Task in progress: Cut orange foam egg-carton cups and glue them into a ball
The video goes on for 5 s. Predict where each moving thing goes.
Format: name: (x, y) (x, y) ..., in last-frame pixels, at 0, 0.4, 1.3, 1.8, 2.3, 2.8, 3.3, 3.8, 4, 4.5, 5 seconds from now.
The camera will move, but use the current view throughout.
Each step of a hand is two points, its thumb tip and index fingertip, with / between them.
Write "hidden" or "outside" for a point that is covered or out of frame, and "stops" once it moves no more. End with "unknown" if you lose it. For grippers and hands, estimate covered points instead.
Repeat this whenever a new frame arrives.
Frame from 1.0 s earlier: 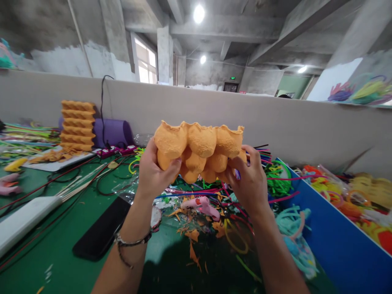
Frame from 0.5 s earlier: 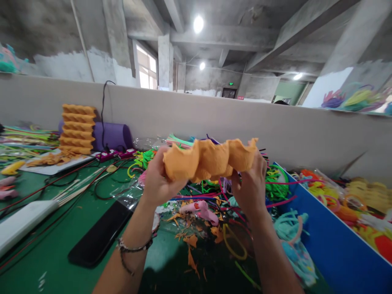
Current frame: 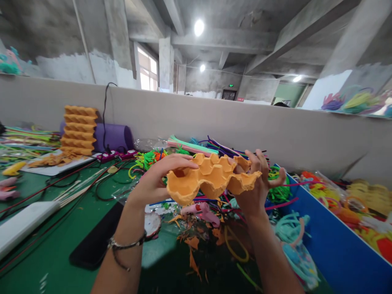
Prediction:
orange egg-carton tray section: (211, 176) (207, 186) (212, 206) (201, 199) (201, 207) (200, 211) (203, 182) (195, 180) (190, 182) (193, 185) (192, 175)
left hand: (191, 189)/(197, 168) (188, 196)/(198, 180) (195, 209)/(211, 200) (184, 203)/(196, 192) (179, 216)/(194, 203) (171, 215)/(189, 203) (176, 178)/(180, 151) (180, 168)/(180, 147) (170, 173)/(177, 156) (168, 176)/(171, 165) (167, 171)/(167, 163)
right hand: (232, 166)/(229, 161) (229, 172)/(222, 167) (237, 179)/(226, 173) (227, 180)/(219, 180) (233, 180)/(224, 181) (232, 184)/(228, 191) (239, 169)/(236, 168) (229, 168)/(225, 164) (228, 171)/(222, 168) (235, 179)/(227, 175) (229, 171)/(225, 171)

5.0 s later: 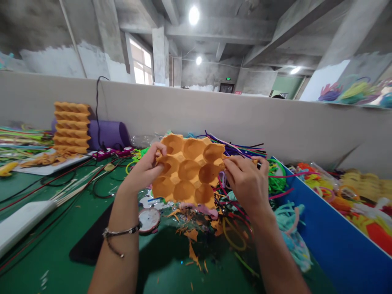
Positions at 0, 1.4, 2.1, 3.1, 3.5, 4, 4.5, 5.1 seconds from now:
orange egg-carton tray section: (189, 170) (184, 183) (174, 182) (172, 168) (171, 161) stops
small orange egg-carton cup: hidden hidden (229, 186) (228, 183) (213, 161) (195, 164) (198, 174) (198, 175)
jagged orange egg-carton cup: hidden hidden (259, 183) (256, 185) (244, 165) (221, 166) (215, 173) hidden
left hand: (164, 167)/(164, 159) (161, 168)/(159, 167) (153, 169)/(147, 159) unknown
right hand: (226, 164)/(223, 164) (225, 188)/(224, 200) (242, 181)/(238, 185) (239, 179)/(232, 181) (223, 177)/(212, 178) (218, 172)/(218, 157) (210, 179)/(210, 176) (202, 185)/(208, 188)

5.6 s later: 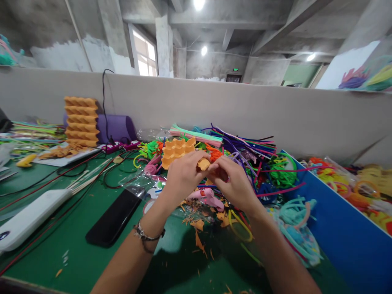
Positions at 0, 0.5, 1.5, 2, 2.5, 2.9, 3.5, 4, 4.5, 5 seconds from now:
small orange egg-carton cup: (203, 165) (199, 160) (196, 165) (197, 162) (211, 170) (207, 172) (204, 172) (207, 173) (206, 176) (205, 166)
jagged orange egg-carton cup: hidden hidden (214, 170) (217, 168) (238, 173) (236, 177) (237, 178) (235, 180) (240, 189) (272, 195)
left hand: (216, 162)/(209, 165) (214, 157)/(208, 162) (202, 153)/(200, 160) (200, 153)/(201, 156) (218, 166)/(220, 166) (223, 172)/(219, 174) (224, 172)/(218, 173) (227, 168)/(218, 172) (228, 167)/(220, 174) (205, 146)/(205, 157)
right hand: (210, 173)/(215, 178) (211, 168)/(214, 181) (220, 186)/(225, 193) unknown

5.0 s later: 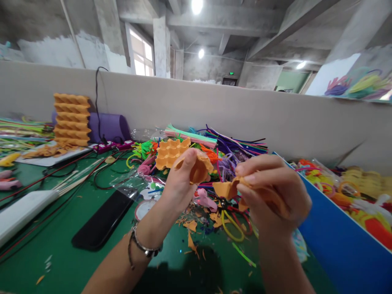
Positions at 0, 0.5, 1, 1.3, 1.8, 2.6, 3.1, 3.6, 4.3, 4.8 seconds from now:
small orange egg-carton cup: (197, 167) (182, 174) (161, 187) (151, 193) stops
jagged orange egg-carton cup: (260, 194) (236, 175) (217, 196) (207, 218) (206, 210) (196, 236) (192, 229) (197, 221) (195, 216) (172, 177)
scissors with yellow and red handles: (234, 220) (234, 220) (234, 220) (234, 220) (234, 220) (234, 220) (234, 220) (234, 220) (241, 219) (269, 223)
left hand: (199, 147)/(199, 158) (186, 161)/(187, 167) (172, 176)/(169, 174) (204, 204)/(211, 194) (202, 212)/(205, 197) (201, 238)/(208, 231) (194, 236)/(204, 229) (194, 231)/(204, 216) (197, 225)/(204, 213) (183, 186)/(176, 164)
right hand: (240, 187)/(248, 191) (233, 166)/(226, 163) (209, 192)/(206, 193) (200, 211)/(196, 215) (214, 218)/(211, 219) (205, 238)/(211, 250) (283, 235)/(274, 249) (242, 207)/(237, 208) (249, 223)/(250, 225) (275, 222)/(281, 230)

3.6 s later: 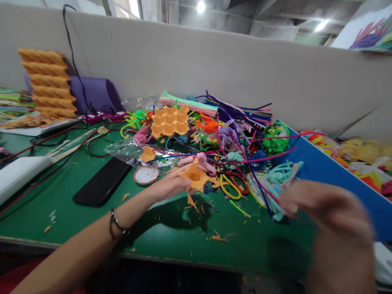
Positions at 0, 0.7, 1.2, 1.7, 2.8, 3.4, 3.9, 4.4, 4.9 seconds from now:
jagged orange egg-carton cup: (195, 176) (193, 174) (167, 129) (172, 164) (158, 144) (151, 143) (157, 147) (158, 148) (186, 171)
scissors with yellow and red handles: (231, 181) (239, 179) (268, 178) (273, 169) (161, 140) (156, 140) (165, 147) (166, 149) (178, 146)
pink hot glue gun: (202, 161) (202, 161) (202, 161) (202, 161) (190, 187) (206, 162) (206, 169) (205, 165) (204, 161)
left hand: (192, 183)/(203, 173) (196, 181)/(202, 173) (179, 137)/(171, 117) (169, 174)/(185, 161) (165, 147)/(171, 144) (153, 144)/(165, 143) (160, 149)/(170, 146) (159, 150)/(170, 148) (192, 185)/(194, 161)
right hand: (242, 165)/(237, 168) (247, 181)/(248, 183) (274, 177)/(280, 183) (275, 174)/(274, 166) (202, 191)/(198, 184) (210, 172)/(205, 171) (209, 178)/(209, 178) (207, 175)/(207, 174) (212, 174)/(206, 167)

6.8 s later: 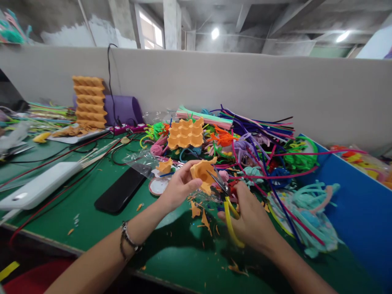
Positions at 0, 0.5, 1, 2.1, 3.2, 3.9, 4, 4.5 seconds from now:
jagged orange egg-carton cup: (204, 174) (214, 186) (210, 178) (202, 176) (202, 189) (202, 180) stops
scissors with yellow and red handles: (227, 198) (232, 203) (230, 199) (223, 198) (226, 208) (228, 203) stops
left hand: (205, 181)/(206, 165) (214, 184)/(219, 186) (211, 179)/(209, 188) (208, 185)/(210, 177) (198, 197)/(208, 190) (206, 183)/(206, 187) (204, 185)/(203, 192) (197, 187)/(198, 188)
right hand: (219, 208)/(230, 201) (219, 208)/(229, 202) (224, 197)/(234, 209) (218, 202)/(227, 210) (213, 219)/(221, 203) (221, 204)/(230, 213) (221, 206)/(230, 208) (223, 205)/(232, 212)

